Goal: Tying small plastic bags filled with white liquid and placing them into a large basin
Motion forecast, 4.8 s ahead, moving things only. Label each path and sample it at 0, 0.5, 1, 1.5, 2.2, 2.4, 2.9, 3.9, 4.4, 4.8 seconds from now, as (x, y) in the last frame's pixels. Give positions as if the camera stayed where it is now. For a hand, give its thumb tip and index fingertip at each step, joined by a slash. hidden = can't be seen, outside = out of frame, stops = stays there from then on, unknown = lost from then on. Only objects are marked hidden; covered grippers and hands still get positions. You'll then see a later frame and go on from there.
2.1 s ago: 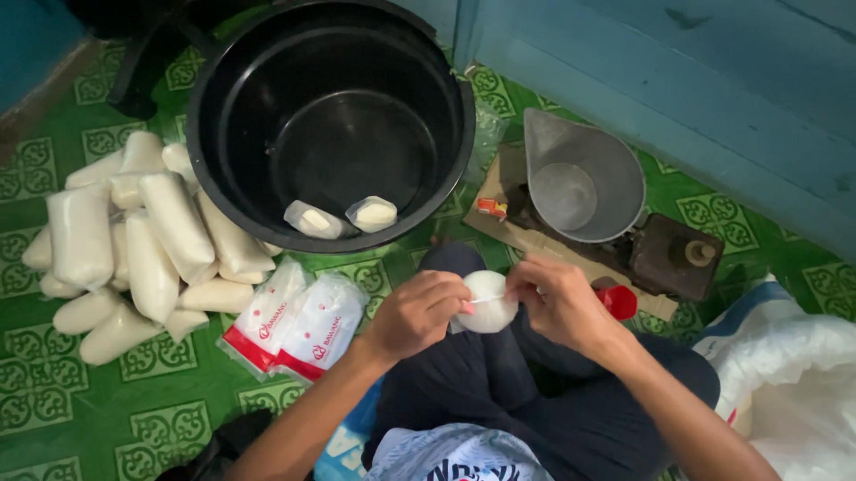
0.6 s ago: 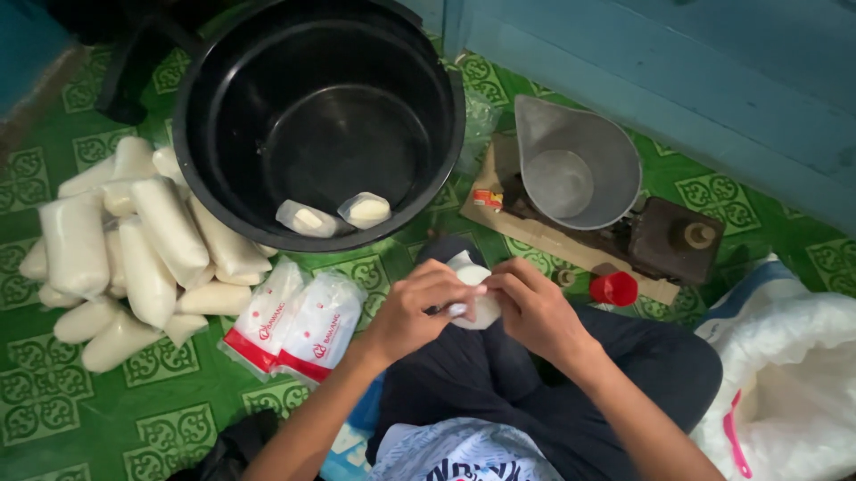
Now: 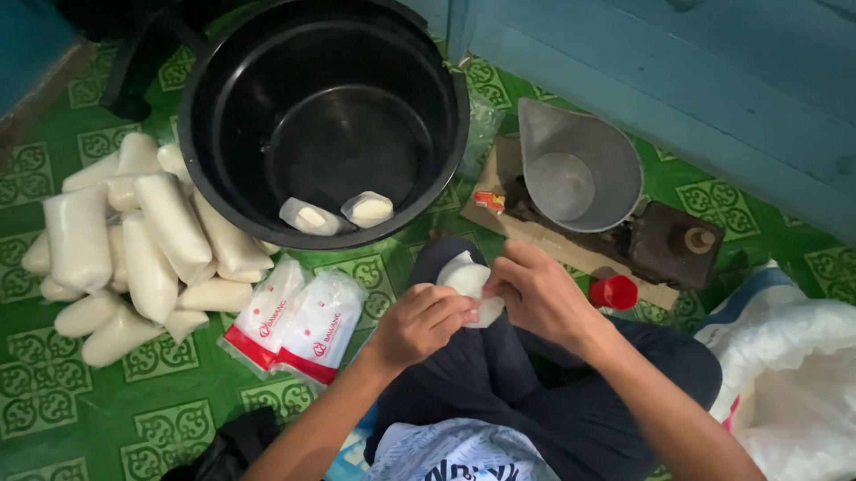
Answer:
left hand: (479, 312)/(469, 316) (469, 306)/(465, 310) (474, 295)/(457, 267) (481, 304)/(468, 296) (484, 298)/(459, 295) (480, 296)/(450, 278) (482, 311)/(458, 278) (478, 302)/(483, 296) (475, 310)/(467, 302) (479, 314)/(465, 309)
right hand: (488, 275)/(500, 291) (479, 289)/(491, 289) (463, 298)/(474, 285) (480, 291)/(483, 277) (476, 288)/(472, 279) (481, 285)/(474, 291) (499, 290)/(481, 303) (480, 321)/(488, 329) stops

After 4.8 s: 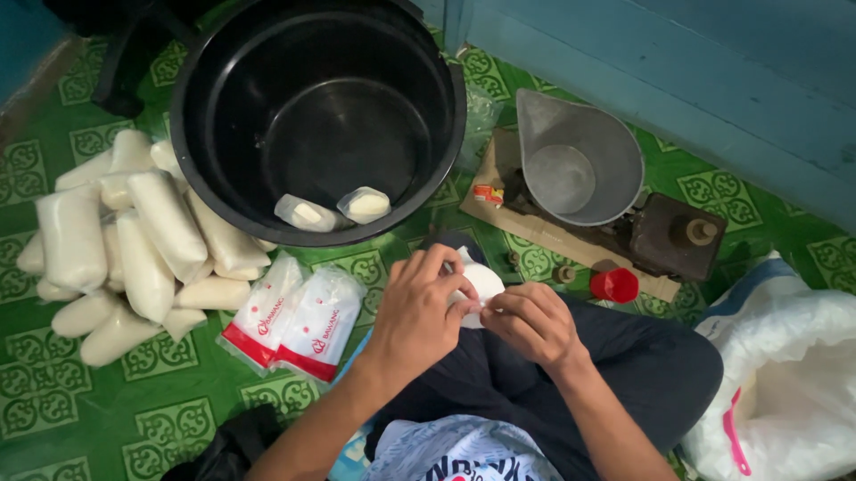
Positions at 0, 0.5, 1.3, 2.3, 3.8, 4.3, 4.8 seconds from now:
filled white plastic bag: (477, 289) (475, 290) (475, 292) (476, 290) (468, 295) (458, 296) (448, 328)
left hand: (480, 308)/(466, 303) (476, 314)/(467, 304) (472, 276)/(454, 280) (482, 286)/(463, 297) (457, 298)/(457, 264) (321, 289)/(327, 268) (274, 368)/(268, 369)
right hand: (482, 310)/(492, 321) (482, 312)/(491, 320) (483, 305)/(483, 306) (479, 305)/(490, 319) (442, 325)/(480, 255) (485, 260)/(456, 264) (471, 289)/(413, 302)

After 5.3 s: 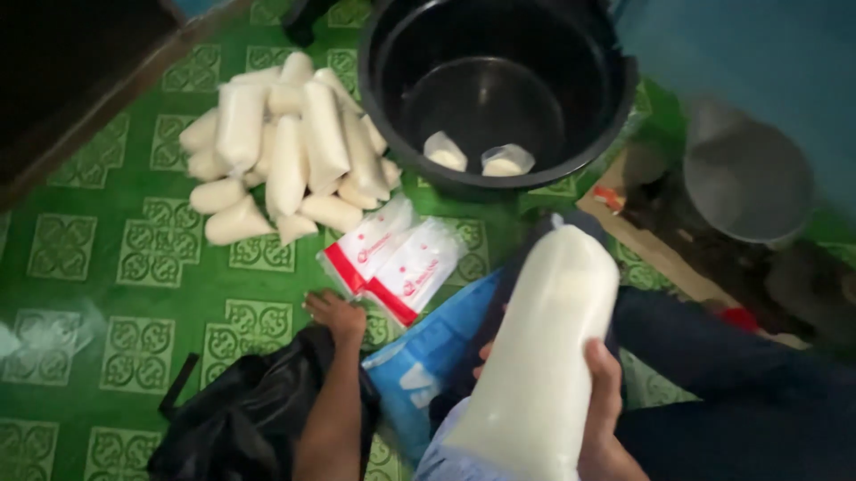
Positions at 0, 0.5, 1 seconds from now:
filled white plastic bag: (542, 361) (459, 287) (324, 164)
right hand: (580, 346)/(520, 345) (486, 291)/(468, 282) (314, 155)/(330, 167)

